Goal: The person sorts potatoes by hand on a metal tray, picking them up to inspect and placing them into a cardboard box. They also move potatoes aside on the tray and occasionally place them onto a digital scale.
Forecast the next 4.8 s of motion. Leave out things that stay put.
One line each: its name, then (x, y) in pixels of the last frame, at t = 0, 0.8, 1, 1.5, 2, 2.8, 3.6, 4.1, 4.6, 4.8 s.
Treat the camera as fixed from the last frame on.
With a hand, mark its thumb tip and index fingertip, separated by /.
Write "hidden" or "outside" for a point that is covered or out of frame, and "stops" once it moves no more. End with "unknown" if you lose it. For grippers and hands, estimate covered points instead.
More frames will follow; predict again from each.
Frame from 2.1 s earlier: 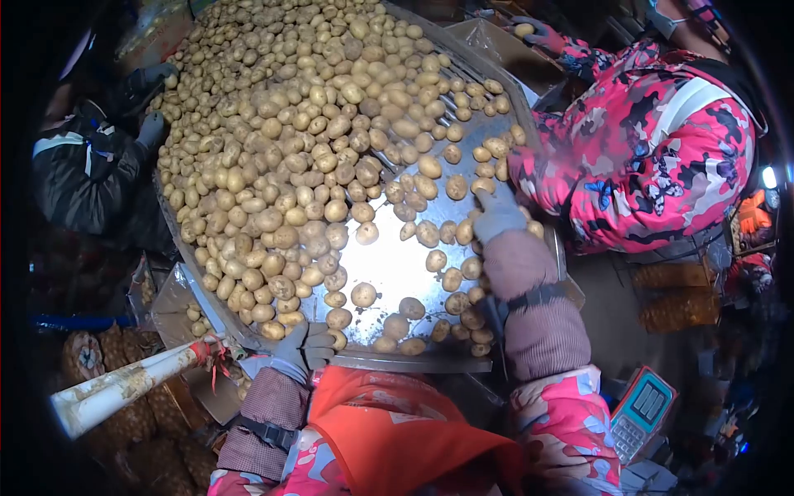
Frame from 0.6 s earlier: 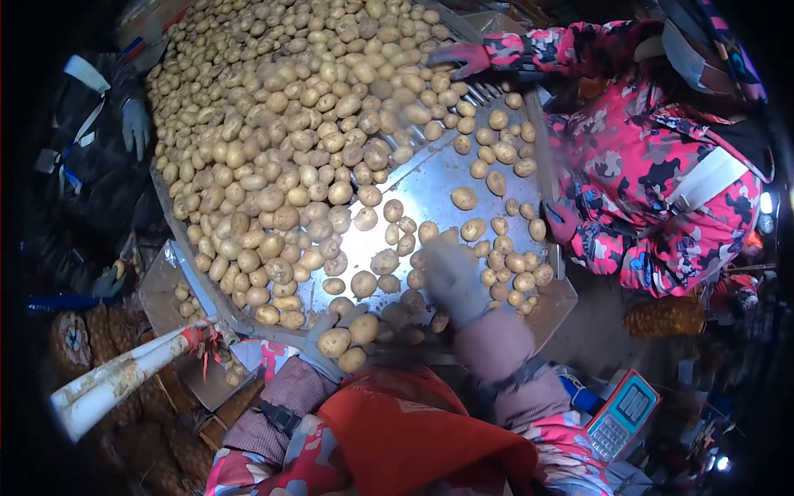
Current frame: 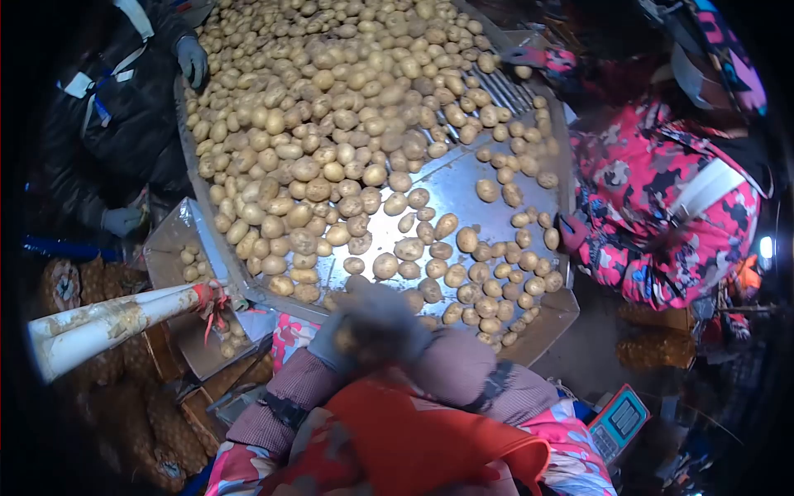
round potato: hidden hidden (447, 225) (424, 244) (189, 339) hidden hidden hidden hidden hidden
left hand: (381, 331)/(391, 319) (188, 334)/(189, 329) (239, 343)/(243, 329) (347, 286)/(375, 288) (181, 332)/(190, 329) (315, 275)/(338, 286) (301, 270)/(322, 280) (323, 275)/(341, 291) (324, 275)/(342, 292) (329, 271)/(351, 284)
right hand: (361, 319)/(355, 298) (536, 288)/(542, 274) (522, 214)/(526, 201) (425, 251)/(429, 243) (525, 280)/(531, 259) (493, 312)/(502, 295) (468, 273)/(479, 249) (505, 171)/(515, 157) (480, 209)/(481, 194) (471, 195)/(475, 188)

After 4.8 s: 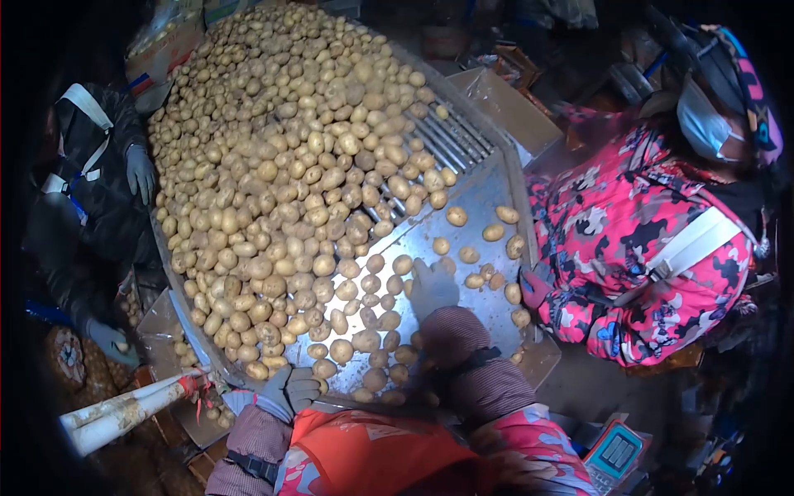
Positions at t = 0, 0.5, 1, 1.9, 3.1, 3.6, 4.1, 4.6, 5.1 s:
left hand: (292, 361)/(310, 374) (281, 366)/(303, 365) (205, 408)/(215, 403) (328, 393)/(348, 392) (184, 450)/(188, 446) (239, 424)/(255, 419) (277, 366)/(293, 366) (275, 366)/(294, 366) (288, 378)/(311, 376)
right hand: (419, 279)/(423, 269) (388, 342)/(382, 330) (483, 266)/(490, 245) (432, 325)/(436, 314) (335, 394)/(322, 383) (453, 351)/(466, 332) (400, 383)/(396, 371) (427, 367)/(421, 357) (320, 405)/(313, 389)

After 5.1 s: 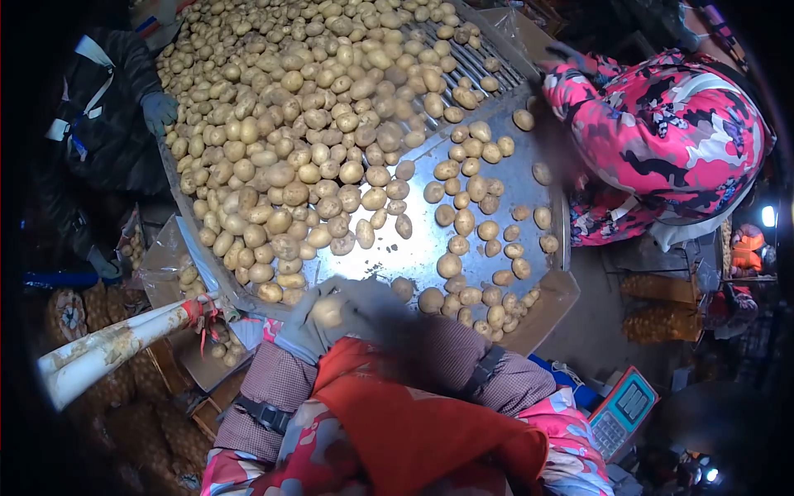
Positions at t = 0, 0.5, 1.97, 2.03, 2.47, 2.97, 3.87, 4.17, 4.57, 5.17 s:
oval potato: hidden hidden (453, 212) (453, 212) (415, 234) hidden hidden hidden hidden hidden
left hand: (309, 287)/(337, 286) (188, 354)/(196, 346) (299, 279)/(321, 285) (299, 279)/(321, 285) (304, 280)/(327, 283) (241, 388)/(237, 379) (306, 288)/(329, 292) (306, 289)/(329, 293) (330, 294)/(353, 300) (357, 294)/(385, 293)
right hand: (348, 317)/(340, 299) (447, 209)/(445, 183) (478, 221)/(478, 212) (467, 214)/(470, 205) (417, 226)/(406, 233) (443, 265)/(442, 248) (522, 254)/(528, 241) (481, 214)/(488, 198) (445, 263)/(443, 245) (444, 258)/(444, 247)

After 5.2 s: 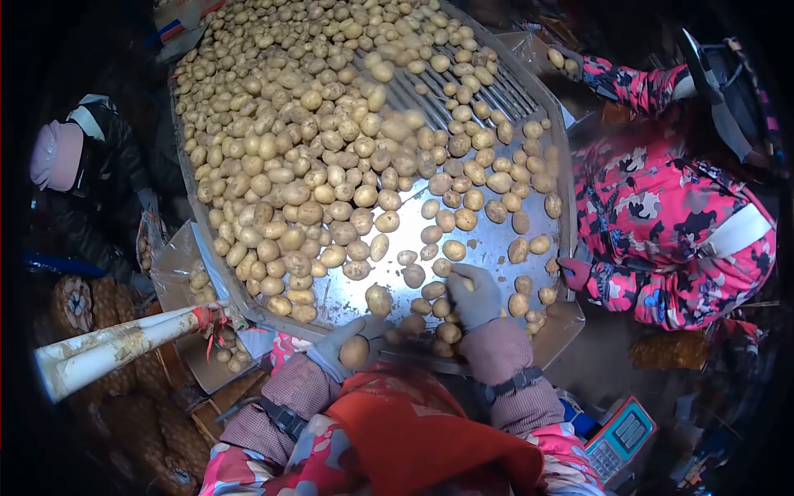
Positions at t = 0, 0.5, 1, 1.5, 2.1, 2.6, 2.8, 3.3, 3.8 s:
brownish round potato: (355, 352) (332, 322) (322, 347) (206, 384) hidden hidden hidden hidden hidden
pale blemished potato: hidden hidden (316, 316) (195, 365) hidden hidden hidden hidden hidden
small pale potato: hidden hidden (387, 298) (211, 355) hidden hidden hidden hidden hidden
brownish potato: hidden hidden hidden hidden hidden hidden (526, 235) (403, 316) (395, 333)
left hand: (362, 318)/(389, 319) (331, 318)/(355, 311) (295, 311)/(333, 300) (198, 360)/(203, 360) (285, 341)/(314, 347) (309, 308)/(333, 318) (309, 309)/(335, 318) (400, 340)/(402, 287) (408, 357)/(404, 308)
right hand: (448, 290)/(450, 279) (486, 197)/(494, 177) (382, 306)/(385, 279) (405, 355)/(394, 338) (438, 320)/(437, 304) (534, 232)/(529, 211) (528, 245)/(526, 222) (404, 334)/(411, 309) (397, 346)/(409, 325)

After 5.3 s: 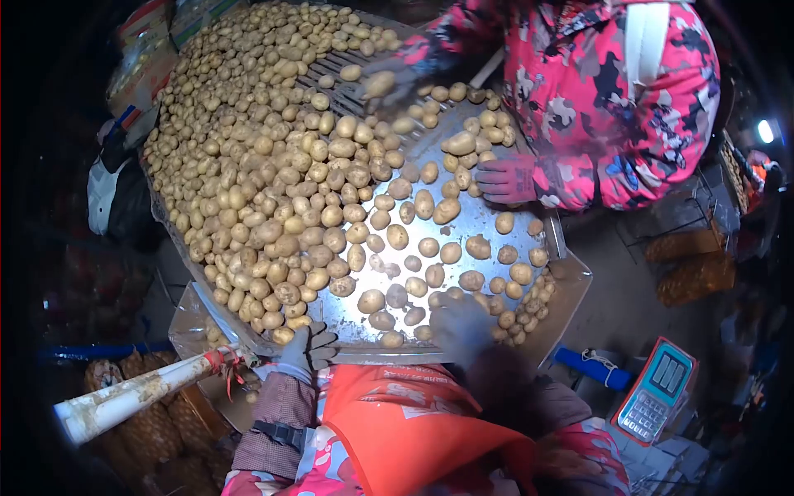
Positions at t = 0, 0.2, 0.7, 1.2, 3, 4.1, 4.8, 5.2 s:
oval yellow potato: hidden hidden (400, 214) (229, 398) hidden hidden hidden hidden
left hand: (306, 325)/(325, 328) (307, 326)/(326, 329) (306, 323)/(334, 324) (227, 396)/(237, 386) (234, 384)/(251, 379) (315, 316)/(324, 309) (310, 322)/(320, 313) (326, 321)/(333, 312)
right hand: (442, 320)/(439, 302) (445, 225)/(444, 205) (402, 227)/(404, 204) (437, 233)/(438, 213) (371, 336)/(356, 314) (450, 231)/(452, 209) (425, 271)/(422, 252) (423, 245)/(431, 235)

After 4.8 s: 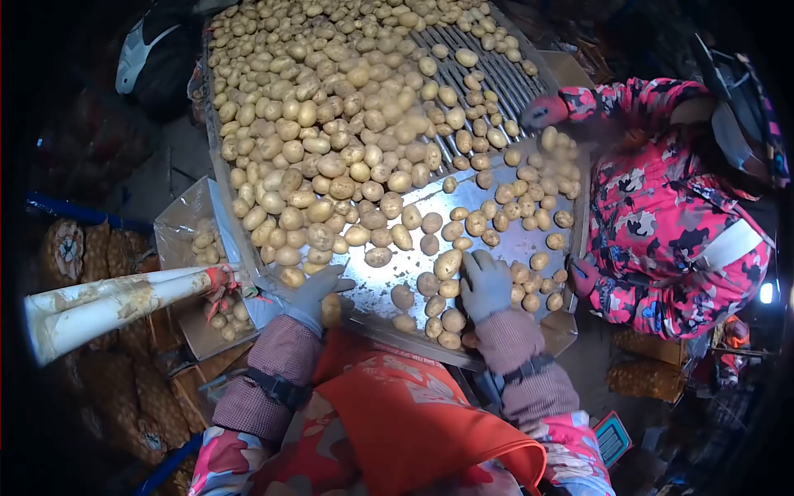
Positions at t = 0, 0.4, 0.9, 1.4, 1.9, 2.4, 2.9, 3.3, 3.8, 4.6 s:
oblong yellow potato: (331, 310) (335, 308) (330, 308) (330, 306) (333, 310) (302, 356) (269, 425) (240, 377) (158, 335) hidden
small oval potato: hidden hidden hidden hidden (438, 174) (289, 331) (235, 438) hidden hidden hidden
left hand: (334, 276)/(341, 268) (344, 279)/(352, 272) (342, 300)/(347, 280) (334, 278)/(348, 273) (342, 287)/(348, 273) (294, 331)/(303, 320) (252, 421)/(248, 394) (222, 373)/(226, 335) (167, 321)/(171, 320) (328, 301)/(347, 308)
right hand: (473, 276)/(478, 257) (474, 250)/(482, 244) (438, 188)/(452, 182) (441, 158)/(448, 138) (439, 172)/(448, 159) (285, 338)/(281, 330) (219, 392)/(220, 386) (384, 310)/(371, 289) (408, 312)/(409, 293) (551, 267)/(554, 258)

